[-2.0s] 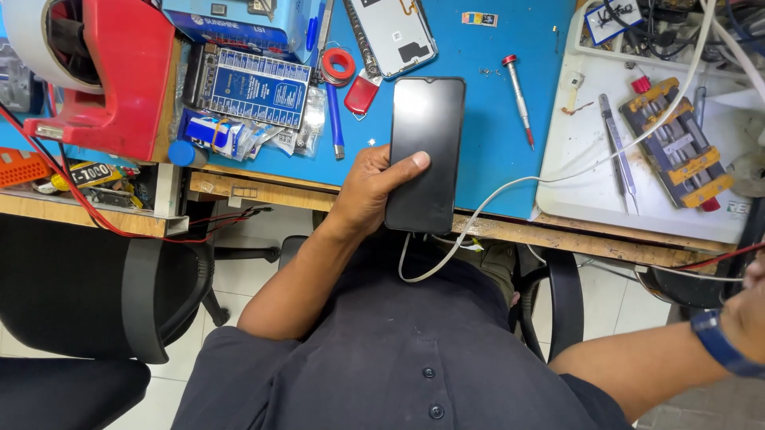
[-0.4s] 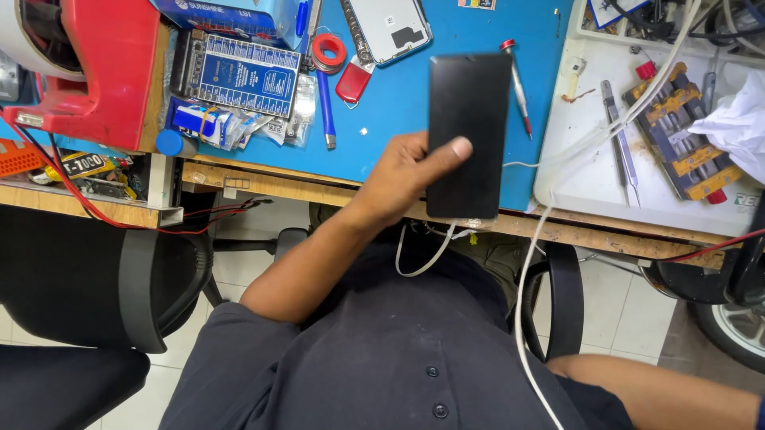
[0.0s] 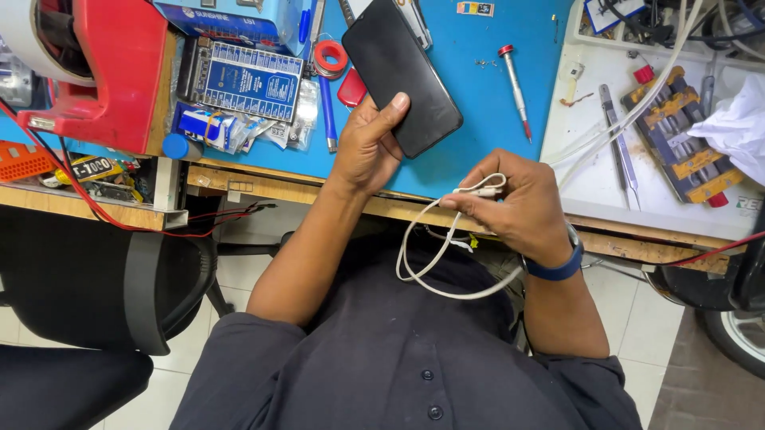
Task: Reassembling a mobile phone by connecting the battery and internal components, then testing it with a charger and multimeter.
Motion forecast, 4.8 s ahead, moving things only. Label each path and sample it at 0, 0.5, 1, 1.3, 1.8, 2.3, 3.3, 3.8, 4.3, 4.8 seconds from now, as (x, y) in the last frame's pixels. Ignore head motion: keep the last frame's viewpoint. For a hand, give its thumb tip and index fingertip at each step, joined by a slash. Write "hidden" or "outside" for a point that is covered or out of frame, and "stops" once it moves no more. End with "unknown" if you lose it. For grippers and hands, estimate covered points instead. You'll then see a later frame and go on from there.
black smartphone: (402, 76) (391, 73) (398, 77) (396, 74) (399, 73) (404, 76) (415, 85) (420, 97) (432, 103) (432, 98)
left hand: (407, 88)/(412, 80) (400, 92)/(398, 77) (404, 97)/(405, 83) (409, 96)/(408, 79) (415, 101)/(411, 80) (427, 109)/(421, 87) (414, 100)/(426, 91) (381, 86)/(424, 78) (389, 91)/(435, 87) (389, 90)/(435, 88)
right hand: (448, 197)/(465, 180) (448, 168)/(475, 148) (450, 162)/(435, 151) (446, 150)/(438, 143) (446, 149)/(439, 146) (452, 154)/(447, 159) (481, 142)/(481, 145) (622, 139)/(587, 151) stops

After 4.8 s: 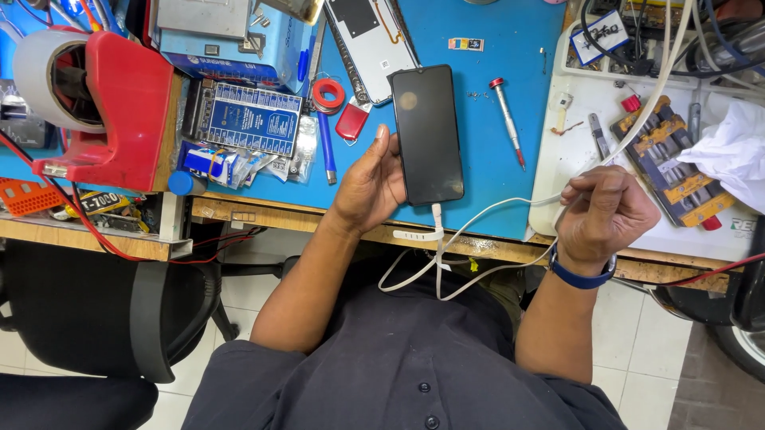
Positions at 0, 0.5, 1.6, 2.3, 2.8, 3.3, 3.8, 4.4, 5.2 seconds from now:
right hand: (613, 172)/(576, 181) (632, 178)/(620, 177) (639, 176)/(621, 176) (622, 191)/(641, 180) (625, 172)/(622, 179) (671, 196)/(606, 202) (671, 196)/(605, 199) (672, 196)/(605, 200) (641, 175)/(635, 188)

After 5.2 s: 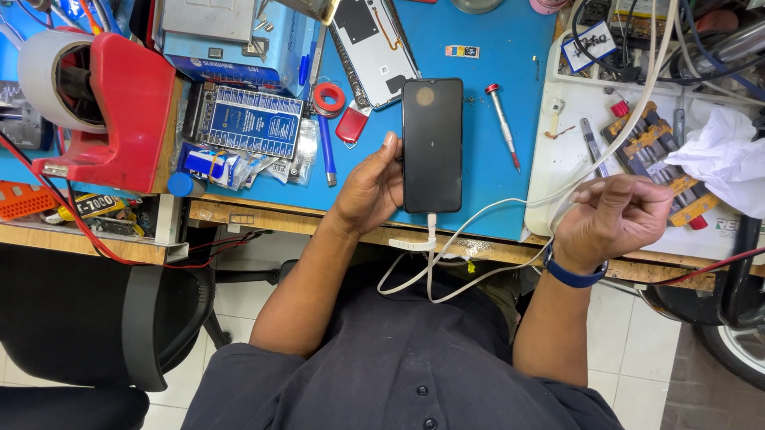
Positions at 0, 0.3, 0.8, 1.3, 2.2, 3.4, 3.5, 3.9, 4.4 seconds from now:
right hand: (631, 175)/(626, 188) (676, 216)/(602, 206) (677, 213)/(599, 205) (673, 209)/(596, 202) (649, 190)/(588, 199) stops

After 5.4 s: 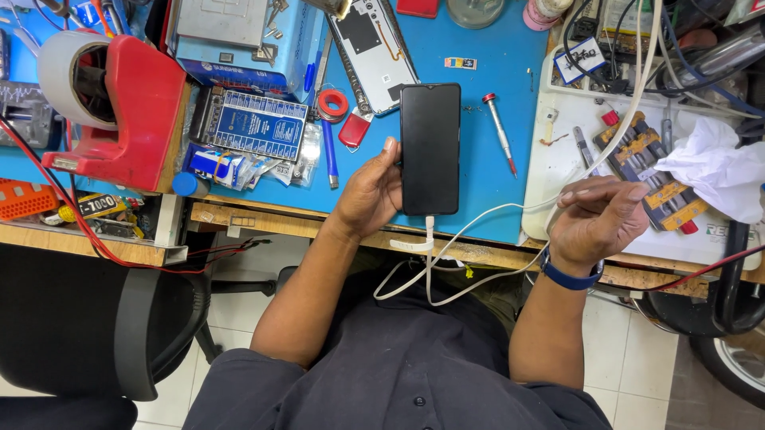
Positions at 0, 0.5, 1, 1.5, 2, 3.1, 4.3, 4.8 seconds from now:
left hand: (392, 142)/(430, 141) (392, 142)/(429, 141) (393, 144)/(425, 147) (393, 144)/(426, 148) (392, 143)/(424, 148) (393, 143)/(432, 146) (416, 155)/(422, 141) (413, 152)/(420, 138)
right hand: (641, 191)/(581, 196) (642, 191)/(582, 198) (641, 191)/(581, 196) (625, 183)/(579, 195) (617, 179)/(590, 189) (573, 180)/(565, 172) (493, 202)/(487, 188) (478, 204)/(476, 193)

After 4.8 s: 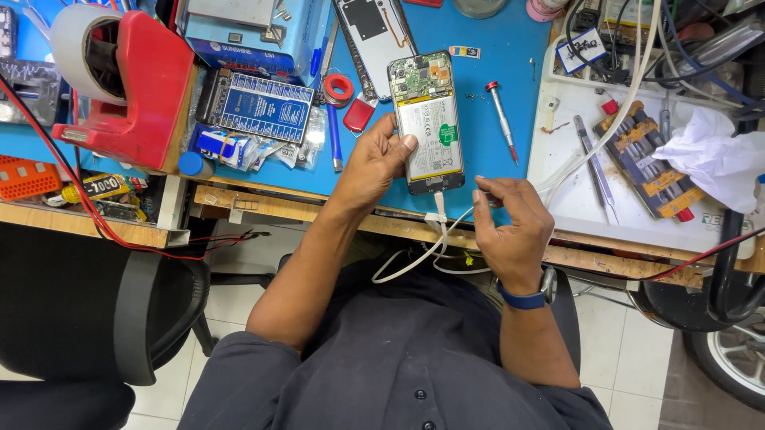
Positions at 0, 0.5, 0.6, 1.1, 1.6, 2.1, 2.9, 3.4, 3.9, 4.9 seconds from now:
black smartphone: (427, 124) (428, 140) (429, 147) (428, 165) (427, 165) (427, 165) (432, 159) stops
left hand: (417, 135)/(424, 122) (420, 151)/(427, 140) (420, 156)/(425, 145) (419, 173)/(401, 138) (433, 176)/(393, 141) (428, 176)/(393, 141) (424, 223)/(427, 182) (413, 199)/(414, 172) (413, 165)/(414, 151) (417, 164)/(415, 150)
right hand: (480, 189)/(478, 178) (466, 185)/(467, 173) (464, 182)/(465, 170) (453, 174)/(456, 163) (448, 183)/(451, 173) (456, 181)/(452, 169) (511, 154)/(517, 142) (513, 145)/(516, 132) (503, 136)/(505, 126) (420, 214)/(441, 209)

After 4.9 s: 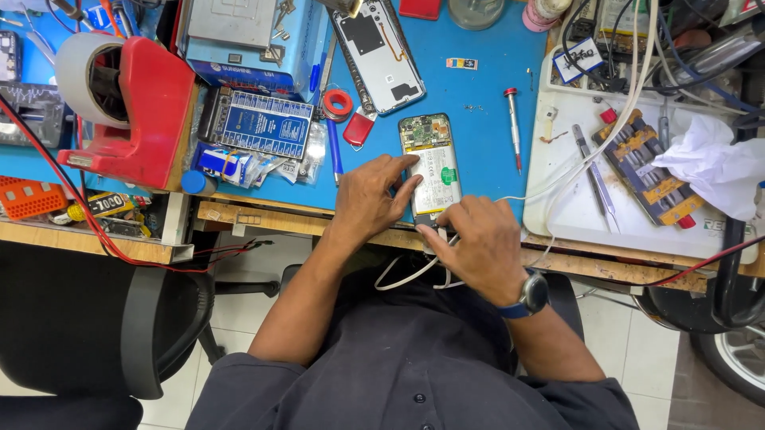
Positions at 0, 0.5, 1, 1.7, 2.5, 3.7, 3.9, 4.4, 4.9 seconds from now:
white charging cable: (433, 260) (442, 262) (444, 262) (445, 267) (446, 266) (448, 256) stops
left hand: (419, 177)/(417, 163) (425, 149)/(429, 138) (428, 154)/(431, 149) (434, 158)/(440, 144) (426, 165)/(442, 143) (426, 162)/(426, 152) (423, 162)/(427, 151) (422, 162)/(434, 146) (419, 160)/(427, 139)
right hand: (423, 226)/(444, 221) (436, 231)/(450, 233) (435, 230)/(450, 235) (437, 231)/(451, 235) (437, 233)/(452, 235) (466, 158)/(443, 147) (466, 157)/(444, 146) (466, 159)/(443, 148) (479, 160)/(447, 138)

